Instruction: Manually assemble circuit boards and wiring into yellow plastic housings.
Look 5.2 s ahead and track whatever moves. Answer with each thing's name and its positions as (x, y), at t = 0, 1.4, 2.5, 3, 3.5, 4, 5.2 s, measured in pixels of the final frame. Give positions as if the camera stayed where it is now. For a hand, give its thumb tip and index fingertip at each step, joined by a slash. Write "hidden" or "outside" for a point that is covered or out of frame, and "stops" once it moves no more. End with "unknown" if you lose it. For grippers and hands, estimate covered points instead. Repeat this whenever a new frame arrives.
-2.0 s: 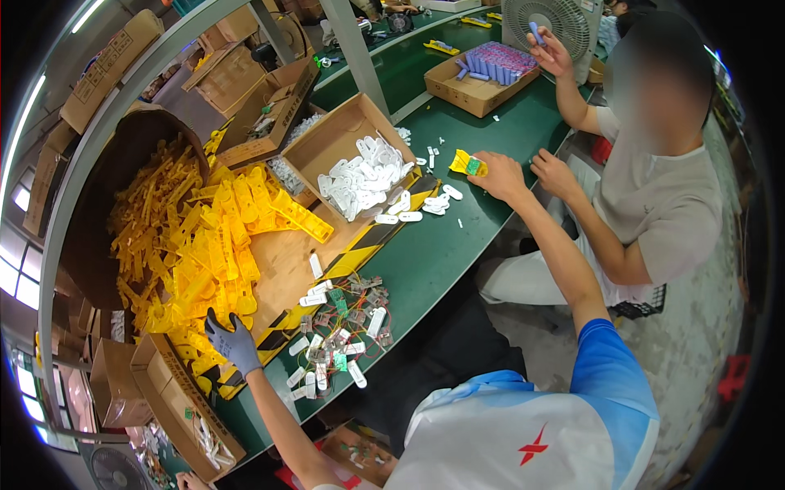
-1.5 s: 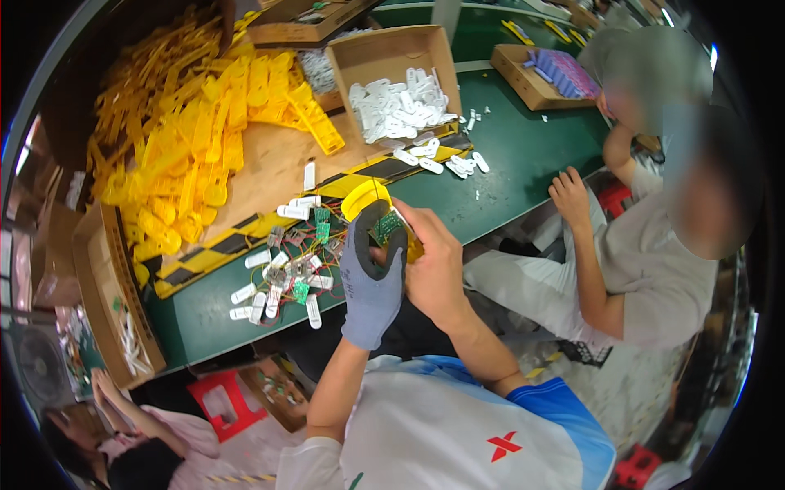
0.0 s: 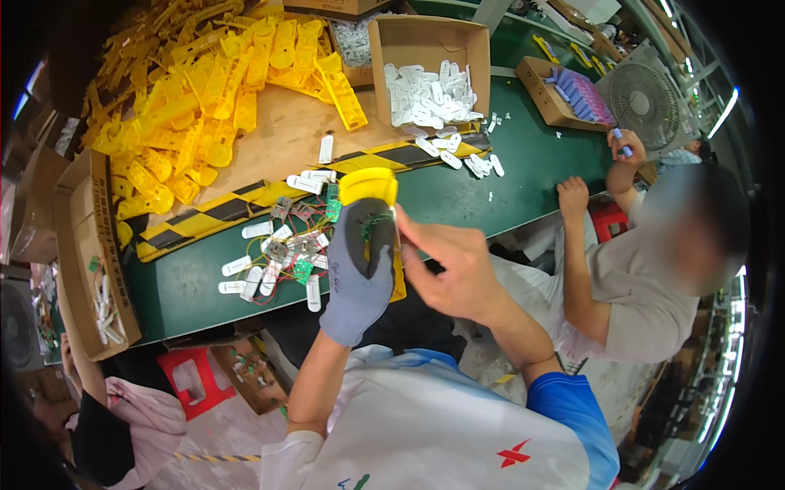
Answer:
yellow plastic housing with circuit board: (379, 220) (534, 153) (593, 192) stops
yellow plastic housing: (342, 93) (342, 89) (260, 278) (293, 217) (329, 177) (230, 203) (285, 251)
green circuit board wired to a white module: hidden hidden (351, 62) (361, 89) (360, 136) (326, 207) (372, 238)
left hand: (385, 236)/(366, 199) (354, 105)/(323, 93) (293, 294)/(273, 274) (305, 225)/(305, 212) (340, 187)/(340, 176) (254, 205)/(241, 190) (326, 246)/(305, 216)
right hand: (411, 257)/(400, 212) (532, 169)/(549, 160) (329, 84)/(329, 89) (370, 86)/(354, 95) (363, 142)/(349, 144) (355, 205)/(347, 204) (352, 242)/(359, 238)

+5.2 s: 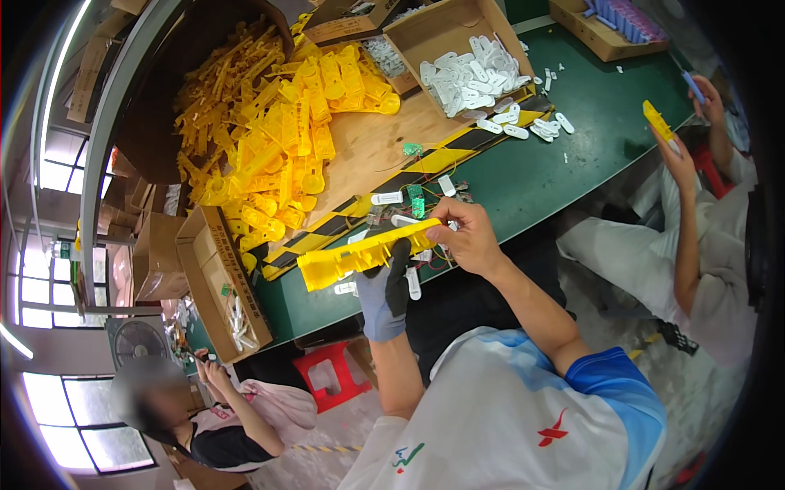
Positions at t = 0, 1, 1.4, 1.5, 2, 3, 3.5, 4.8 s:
yellow plastic housing: (368, 254) (336, 232) (403, 252) (403, 253) (398, 261) (416, 264) (417, 267) (409, 272)
green circuit board wired to a white module: (442, 228) (400, 265) (415, 243) (415, 243) (413, 250) (413, 251) (414, 252) (402, 256)
left hand: (402, 243)/(383, 221) (362, 247)/(324, 228) (409, 253)/(406, 240) (409, 252)/(407, 243) (415, 259)/(398, 243) (429, 268)/(419, 245) (425, 264)/(420, 245) (394, 261)/(408, 249)
right hand: (422, 235)/(432, 230) (451, 248)/(442, 229) (420, 234)/(429, 246) (419, 236)/(426, 244) (427, 254)/(426, 247) (425, 244)/(423, 240) (424, 245)/(425, 242) (412, 249)/(412, 240)

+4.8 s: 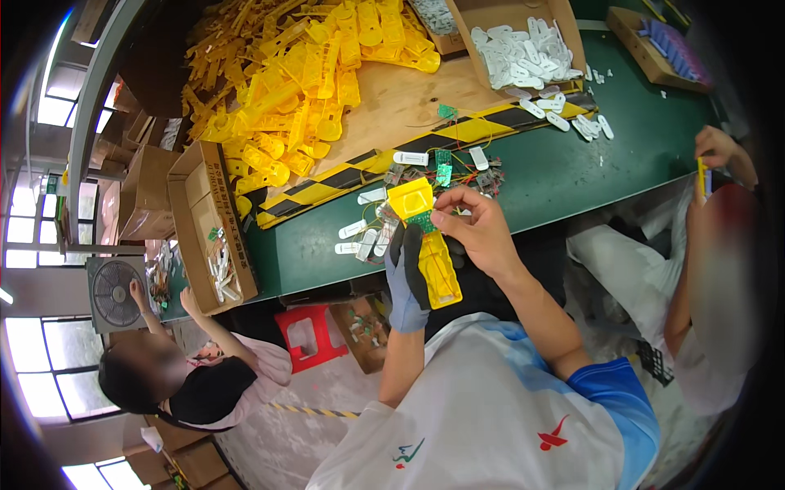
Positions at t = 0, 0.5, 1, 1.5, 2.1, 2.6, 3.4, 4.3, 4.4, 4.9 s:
yellow plastic housing: (427, 243) (422, 236) (410, 250) (436, 240) (430, 233) (433, 226) (451, 260) (467, 267) (462, 269) (469, 280)
green circuit board wired to a white module: (422, 223) (419, 216) (407, 237) (430, 226) (423, 217) (428, 211) (434, 225) (468, 245) (462, 248) (472, 261)
small white plastic cover: hidden hidden hidden (604, 124) (588, 125) (575, 122) (446, 208) (485, 222) (480, 235) (490, 234)
left hand: (413, 227)/(428, 216) (421, 212)/(429, 205) (418, 238)/(409, 220) (445, 228)/(437, 206) (432, 214)/(420, 196) (444, 218)/(435, 196) (430, 225)/(412, 197) (469, 238)/(470, 217) (466, 239)/(467, 218) (478, 253)/(475, 231)
right hand: (436, 218)/(435, 208) (438, 211)/(434, 199) (548, 149)/(543, 149) (595, 122)/(597, 114) (592, 125)/(595, 118) (575, 121)/(574, 119) (447, 236)/(442, 201) (487, 230)/(484, 206) (483, 235)/(479, 215) (490, 244)/(487, 224)

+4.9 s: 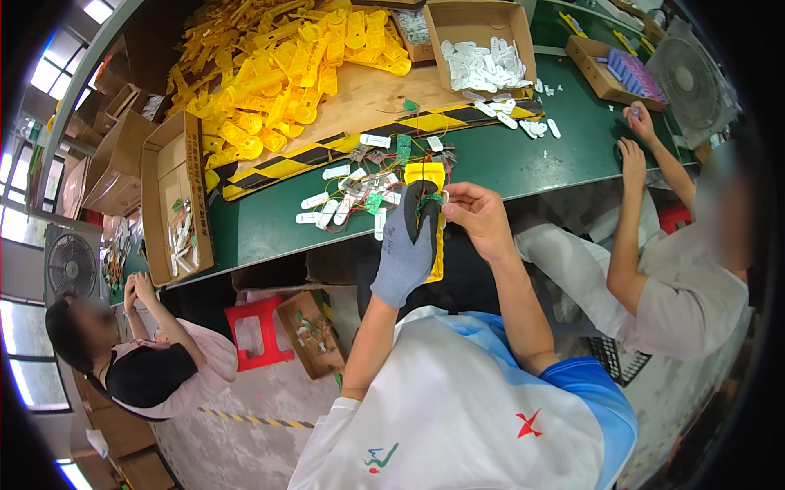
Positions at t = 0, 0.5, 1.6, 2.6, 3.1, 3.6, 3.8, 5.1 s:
yellow plastic housing: (427, 222) (451, 220) (482, 145) (632, 147) stops
green circuit board wired to a white module: (429, 203) (441, 208) (477, 147) (576, 108) (576, 108) hidden hidden hidden
green circuit board wired to a white module: (411, 107) (411, 107) (411, 107) (422, 113) (416, 107) (399, 112) (394, 132) (460, 137)
small white plastic cover: (444, 200) (442, 208) (466, 163) hidden hidden hidden hidden hidden
left hand: (433, 210)/(431, 192) (432, 219)/(428, 197) (449, 209)/(448, 192) (421, 108)/(411, 102) (418, 117)/(411, 100) (374, 115)/(360, 101) (377, 134)/(355, 111) (349, 166)/(355, 166)
right hand: (444, 208)/(441, 192) (447, 226)/(442, 198) (456, 223)/(480, 148) (491, 146)/(491, 135) (454, 134)/(454, 119) (427, 147)/(425, 140) (425, 153)/(422, 140) (453, 140)/(454, 141)

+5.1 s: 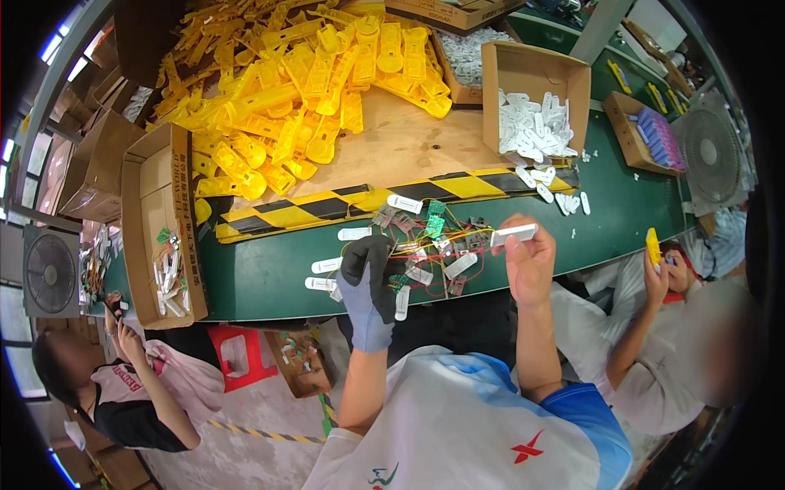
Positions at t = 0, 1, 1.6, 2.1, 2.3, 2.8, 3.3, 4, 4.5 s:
yellow plastic housing: hidden hidden hidden (269, 202) (317, 270) (317, 304) (314, 296) (383, 273) (311, 278)
green circuit board wired to a white module: (512, 235) (515, 229) (501, 235) (429, 281) (403, 317) (433, 303) (478, 297) (492, 326) (423, 315)
left hand: (379, 246)/(383, 242) (392, 265)/(388, 257) (299, 147)/(274, 135) (274, 235)/(278, 206) (346, 272)/(347, 251) (348, 293)/(328, 282) (329, 295)/(324, 273) (405, 284)/(410, 261) (349, 280)/(317, 264)
right hand: (505, 240)/(503, 236) (508, 232)/(507, 230) (492, 239)/(483, 220) (420, 279)/(412, 261) (397, 314)/(389, 299) (408, 301)/(406, 284) (424, 300)/(416, 279) (446, 311)/(443, 283) (433, 331)/(431, 305)

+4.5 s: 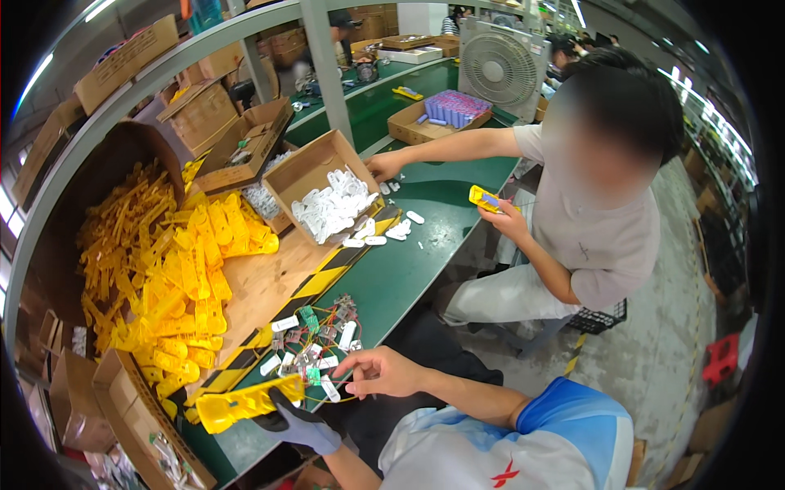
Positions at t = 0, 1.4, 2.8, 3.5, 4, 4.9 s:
yellow plastic housing: (250, 403) (327, 354) (354, 359) (360, 364) (358, 362) (353, 343)
green circuit board wired to a white module: (314, 377) (350, 350) (353, 353) (361, 368) (365, 364) (368, 340)
left hand: (272, 390)/(251, 394) (345, 360)/(326, 350) (365, 368)/(344, 355) (372, 377)/(347, 363) (377, 380)/(345, 361) (370, 363)/(335, 345)
right hand: (352, 388)/(339, 374) (357, 346)/(351, 343) (361, 346)/(357, 341) (370, 364)/(365, 354) (367, 364)/(367, 353) (361, 339)/(358, 334)

